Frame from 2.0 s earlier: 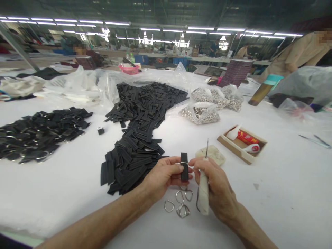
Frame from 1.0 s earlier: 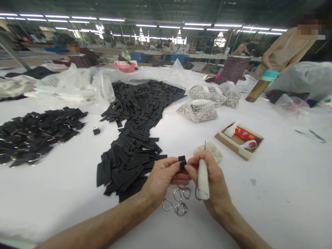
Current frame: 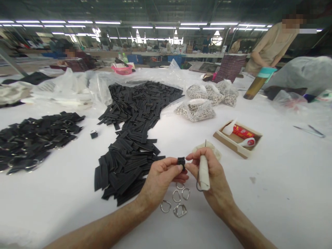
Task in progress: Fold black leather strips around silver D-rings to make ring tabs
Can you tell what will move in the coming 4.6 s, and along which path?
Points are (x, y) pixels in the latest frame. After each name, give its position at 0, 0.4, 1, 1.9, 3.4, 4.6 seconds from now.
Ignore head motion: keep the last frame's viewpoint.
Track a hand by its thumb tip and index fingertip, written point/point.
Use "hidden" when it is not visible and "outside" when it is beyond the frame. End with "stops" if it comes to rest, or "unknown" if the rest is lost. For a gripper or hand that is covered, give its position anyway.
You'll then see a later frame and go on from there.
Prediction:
awl with white wrapped handle: (204, 171) (207, 171) (205, 172) (203, 172) (244, 149) (247, 152)
left hand: (187, 167)/(188, 166) (186, 169)/(188, 173) (189, 172)/(193, 171) (189, 170)/(192, 171) (184, 165)/(185, 170) (187, 166)/(189, 170)
right hand: (189, 165)/(192, 160) (191, 165)/(195, 162) (188, 167)/(193, 164) (189, 167)/(193, 164) (222, 147)/(226, 156) (220, 146)/(226, 157)

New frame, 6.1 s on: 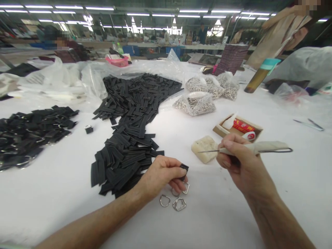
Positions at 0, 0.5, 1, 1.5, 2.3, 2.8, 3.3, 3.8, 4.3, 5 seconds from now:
awl with white wrapped handle: (254, 148) (244, 160) (236, 159) (218, 164) (174, 194) (206, 166) (202, 165) (202, 166) (200, 178) (196, 183)
black leather strip with D-ring: (184, 171) (181, 168) (123, 133) (44, 147) stops
black leather strip: hidden hidden (158, 157) (160, 156) (161, 146) (177, 162) (181, 171) (182, 171) (175, 163) (173, 162)
silver D-ring: (179, 180) (179, 180) (179, 180) (179, 180) (186, 164) (191, 154) (190, 159) (188, 163) (176, 156) (176, 161)
left hand: (189, 172)/(188, 180) (186, 169)/(186, 176) (128, 136)/(124, 140) (149, 159)/(156, 159) (164, 139)/(165, 141) (179, 161)/(182, 160) (180, 170)/(185, 175) (181, 170)/(187, 174) (179, 162)/(181, 153) (176, 158)/(174, 161)
right hand: (224, 142)/(229, 151) (211, 147)/(213, 147) (213, 145)/(209, 145) (199, 157)/(200, 158) (180, 190)/(171, 192) (198, 157)/(194, 155) (195, 158)/(195, 160) (192, 159)/(195, 163) (191, 165)/(187, 167) (183, 168)/(181, 168)

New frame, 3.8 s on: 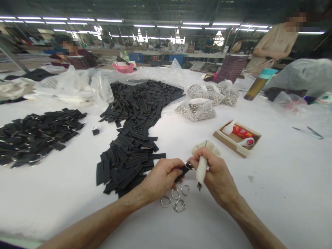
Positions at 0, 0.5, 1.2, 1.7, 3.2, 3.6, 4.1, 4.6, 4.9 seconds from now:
awl with white wrapped handle: (202, 168) (200, 179) (196, 184) (199, 170) (200, 170) (199, 170) (199, 170) (201, 170) (239, 159)
black leather strip: (183, 172) (177, 165) (174, 164) (181, 161) (182, 163) (181, 163) (180, 163) (182, 164) (179, 165)
silver D-ring: (189, 165) (177, 158) (175, 163) hidden hidden hidden hidden hidden hidden
left hand: (182, 172)/(188, 176) (181, 164)/(182, 156) (178, 160)/(176, 162) (184, 161)/(185, 164) (188, 168)/(190, 168) (186, 167)/(189, 168) (186, 166)/(188, 168) (188, 166)/(189, 169) (184, 165)/(185, 169)
right hand: (192, 162)/(195, 165) (191, 167)/(188, 169) (184, 170)/(182, 170) (187, 164)/(191, 162) (188, 163)/(192, 161) (187, 164)/(190, 162) (187, 165)/(190, 163) (188, 164)/(192, 163) (215, 149)/(212, 150)

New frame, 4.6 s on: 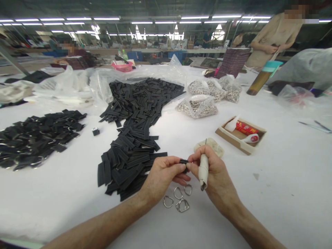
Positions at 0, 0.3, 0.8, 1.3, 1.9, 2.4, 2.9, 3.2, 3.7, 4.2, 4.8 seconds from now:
awl with white wrapped handle: (204, 169) (244, 157) (252, 147) (241, 145) (247, 150) (244, 151) (241, 152) (251, 153) (239, 164) (216, 172) (213, 173)
black leather strip: (184, 164) (181, 165) (180, 164) (183, 164) (184, 166) (188, 168) (185, 172) (185, 170) (183, 164) (184, 162) (186, 166)
left hand: (190, 165)/(191, 168) (186, 164)/(187, 168) (187, 163)/(186, 168) (189, 164)/(189, 169) (189, 165)/(192, 168) (192, 170)/(195, 171) (190, 172)/(191, 180) (189, 171)/(190, 178) (188, 164)/(187, 168) (188, 162)/(188, 163) (188, 165)/(187, 165)
right hand: (190, 163)/(195, 162) (218, 147)/(215, 148) (223, 141)/(227, 152) (218, 146)/(222, 154) (218, 148)/(223, 157) unknown

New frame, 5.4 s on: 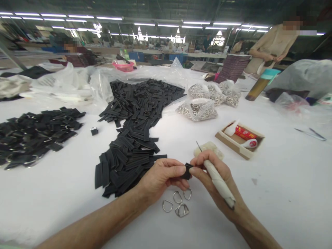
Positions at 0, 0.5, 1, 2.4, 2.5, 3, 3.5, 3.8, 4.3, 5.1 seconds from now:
awl with white wrapped handle: (217, 180) (217, 174) (210, 179) (210, 182) (209, 183) (202, 186) (198, 191) (192, 195) (189, 197) (188, 194)
black leather strip: (188, 171) (188, 165) (185, 163) (185, 162) (185, 161) (186, 162) (187, 163) (183, 163) stops
left hand: (190, 169)/(188, 172) (187, 168)/(187, 165) (188, 169)/(188, 162) (187, 167)/(184, 159) (187, 168)/(185, 160) (186, 167)/(186, 159) (190, 167)/(189, 158) (186, 166)/(188, 160) (184, 168)/(189, 166) (185, 170)/(185, 173)
right hand: (192, 167)/(197, 168) (194, 163)/(199, 164) (191, 166)/(195, 165) (194, 165)/(198, 166) (192, 167)/(196, 167) (192, 169)/(193, 169) (195, 171)/(190, 178) (189, 175)/(182, 176) (186, 182)/(179, 181) (184, 181)/(180, 179)

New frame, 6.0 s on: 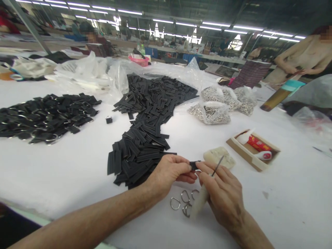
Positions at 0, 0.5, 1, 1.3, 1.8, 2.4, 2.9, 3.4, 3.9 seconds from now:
awl with white wrapped handle: (202, 196) (199, 196) (210, 195) (223, 187) (208, 194) (211, 191) (205, 193) (212, 195) (212, 195)
black leather strip: (195, 166) (194, 167) (197, 170) (199, 170) (196, 167) (196, 168) (194, 172) (194, 169) (196, 174)
left hand: (196, 168)/(194, 169) (196, 170)/(195, 173) (198, 173)/(198, 175) (200, 172)/(200, 175) (199, 167)/(198, 171) (194, 169)/(197, 173) (191, 175)/(195, 179) (192, 168)/(193, 171) (192, 174)/(196, 178)
right hand: (203, 177)/(196, 175) (201, 178)/(195, 179) (206, 175)/(205, 182) (206, 167)/(210, 170) (205, 175)/(198, 175) (202, 174)/(204, 174) (201, 178)/(201, 181) (203, 176)/(205, 180) (203, 175)/(203, 176)

